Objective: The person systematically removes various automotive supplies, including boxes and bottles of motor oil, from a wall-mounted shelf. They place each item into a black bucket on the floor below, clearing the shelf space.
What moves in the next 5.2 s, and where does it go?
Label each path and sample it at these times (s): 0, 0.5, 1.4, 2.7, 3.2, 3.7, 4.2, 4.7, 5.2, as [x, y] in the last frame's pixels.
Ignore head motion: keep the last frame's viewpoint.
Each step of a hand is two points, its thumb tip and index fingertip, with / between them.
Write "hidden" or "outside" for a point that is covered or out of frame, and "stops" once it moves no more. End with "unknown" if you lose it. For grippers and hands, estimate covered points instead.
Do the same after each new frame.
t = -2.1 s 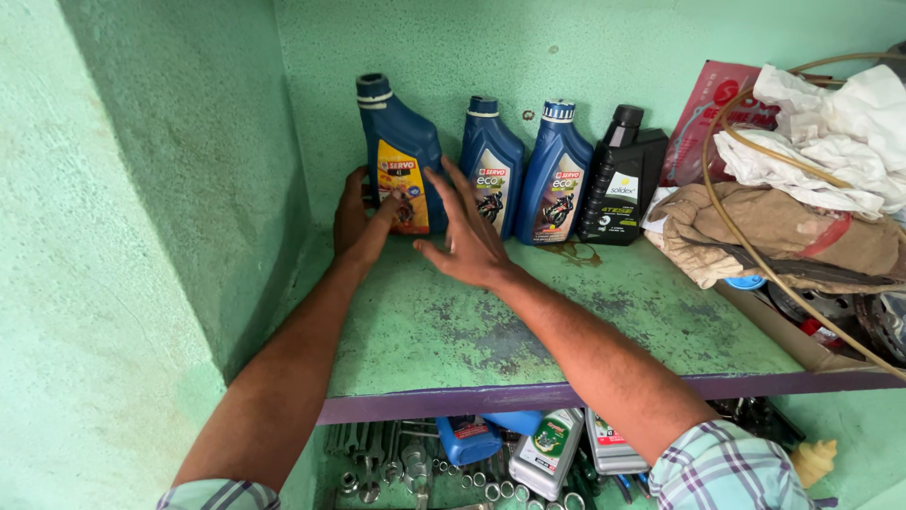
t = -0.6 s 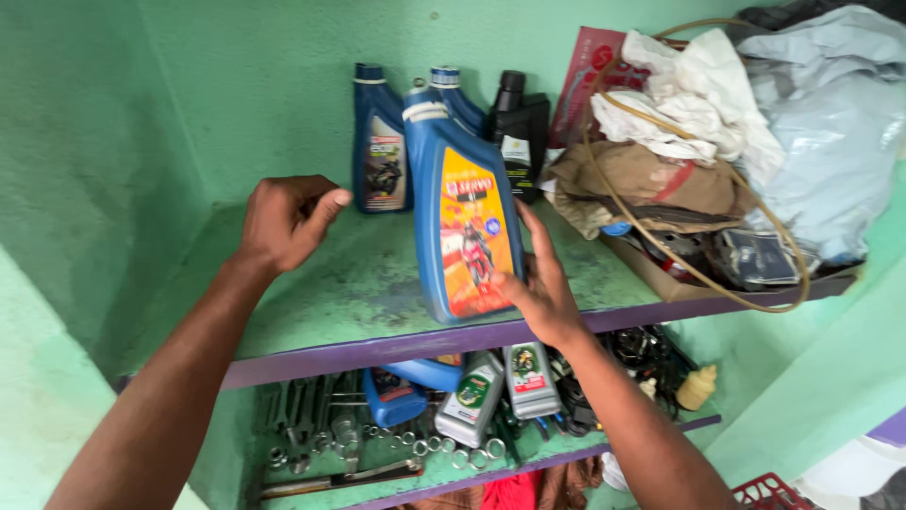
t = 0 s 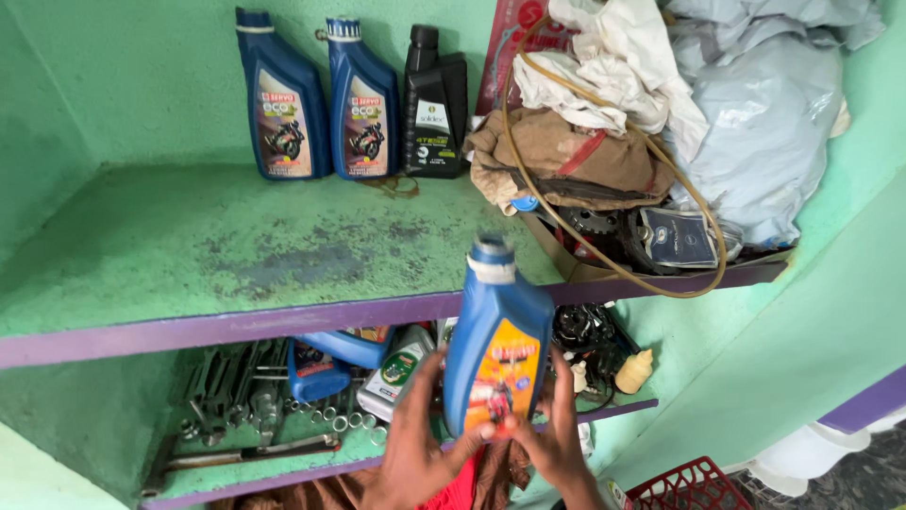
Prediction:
blue Servo oil bottle with orange label: [497, 357] [483, 431] [412, 350] stops
blue Servo Eco oil bottle with blue neck: [283, 106] [283, 106] [283, 106] [283, 106] [292, 95] [259, 91] [253, 95] [267, 96] [353, 162]
left hand: [492, 433]/[443, 350] [479, 478]/[444, 442] [412, 476]/[381, 458] [315, 147]/[279, 83] [290, 143]/[234, 101] [254, 114]/[242, 98] [222, 88]/[210, 82] [235, 95]/[201, 69] [247, 126]/[236, 124]
right hand: [512, 418]/[547, 348] [499, 491]/[516, 438] [438, 392]/[450, 379] [295, 161]/[301, 111] [303, 175]/[300, 147] [282, 170]/[272, 117] [259, 165]/[251, 100] [257, 154]/[311, 61] [354, 212]/[406, 130]

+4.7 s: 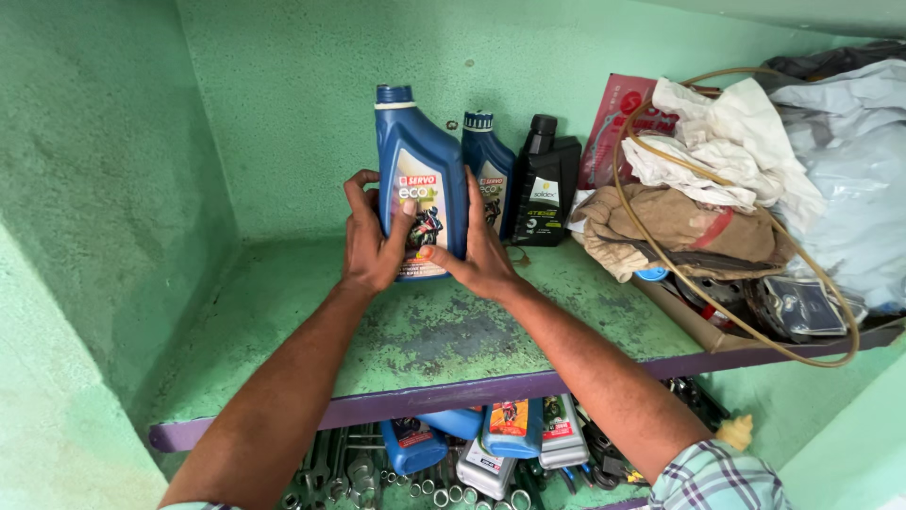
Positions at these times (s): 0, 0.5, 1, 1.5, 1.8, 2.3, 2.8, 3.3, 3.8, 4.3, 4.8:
blue Servo Eco oil bottle with blue neck: [422, 194] [511, 251] [672, 452] [639, 509] [625, 505] [625, 423] hidden hidden hidden hidden hidden
left hand: [409, 199]/[375, 177] [419, 225]/[401, 221] [494, 348]/[485, 352] outside outside outside/[586, 501] outside outside [634, 297]/[626, 257] [478, 210]/[432, 183] [469, 202]/[432, 195]
right hand: [424, 248]/[469, 165] [529, 301]/[568, 224] [710, 506]/[720, 420] outside/[682, 509] outside [639, 455]/[633, 452] [609, 392]/[614, 383] [653, 424]/[634, 410] [710, 393]/[679, 362] [566, 171]/[552, 146] [495, 233]/[504, 180]

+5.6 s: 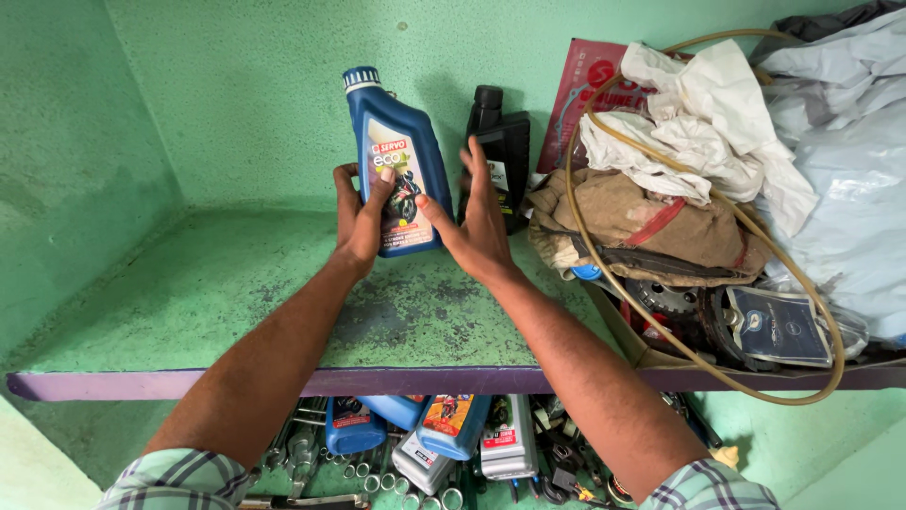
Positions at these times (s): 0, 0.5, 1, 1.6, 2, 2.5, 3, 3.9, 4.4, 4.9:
blue Servo Eco oil bottle with blue-white cap: [401, 170] [405, 180] [521, 298] outside outside [613, 459] hidden hidden hidden hidden
left hand: [387, 172]/[368, 171] [301, 145]/[354, 147] [435, 213]/[448, 208] [562, 500]/[552, 477] outside outside/[553, 493] outside [603, 477]/[587, 468] [468, 186]/[452, 149] [447, 205]/[424, 166]
right hand: [420, 202]/[478, 137] [410, 227]/[459, 148] [544, 372]/[585, 271] outside outside outside/[640, 502] [672, 388]/[679, 385] [697, 447]/[698, 478] [552, 262]/[552, 244] [474, 163]/[541, 121]

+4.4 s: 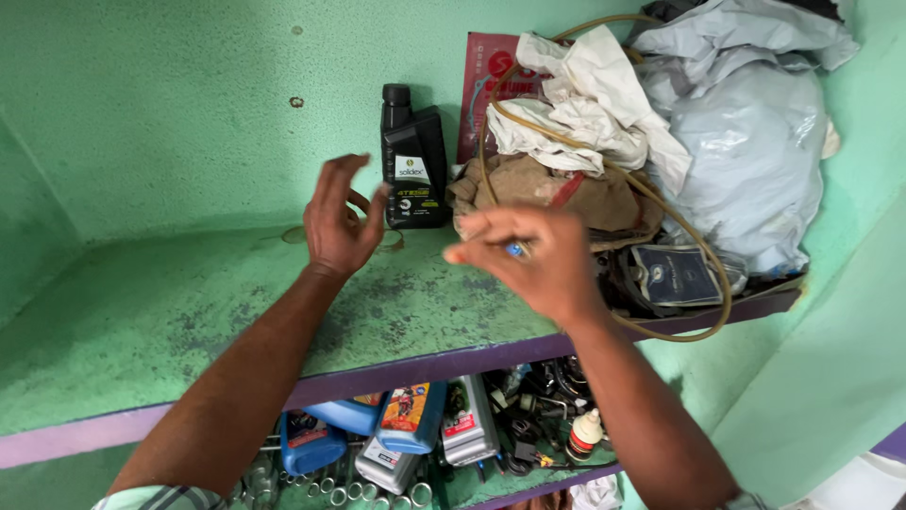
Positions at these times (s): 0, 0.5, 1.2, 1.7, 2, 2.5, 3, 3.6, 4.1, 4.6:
black Solidex oil bottle: [413, 164] [415, 167] [377, 171] [354, 185] [352, 181] [621, 408] [564, 508] [533, 402] [540, 392] [532, 390]
left hand: [388, 186]/[369, 153] [375, 208]/[349, 173] [361, 185]/[327, 164] [335, 170]/[341, 172] [298, 162]/[321, 147] [412, 277]/[384, 246] outside/[524, 509] outside outside outside
right hand: [462, 242]/[461, 227] [398, 167]/[454, 123] [365, 180]/[410, 132] [361, 177]/[382, 140] [376, 243]/[408, 170] [669, 505]/[694, 431] outside [544, 436]/[565, 422] [535, 434]/[555, 411] [508, 452]/[515, 417]

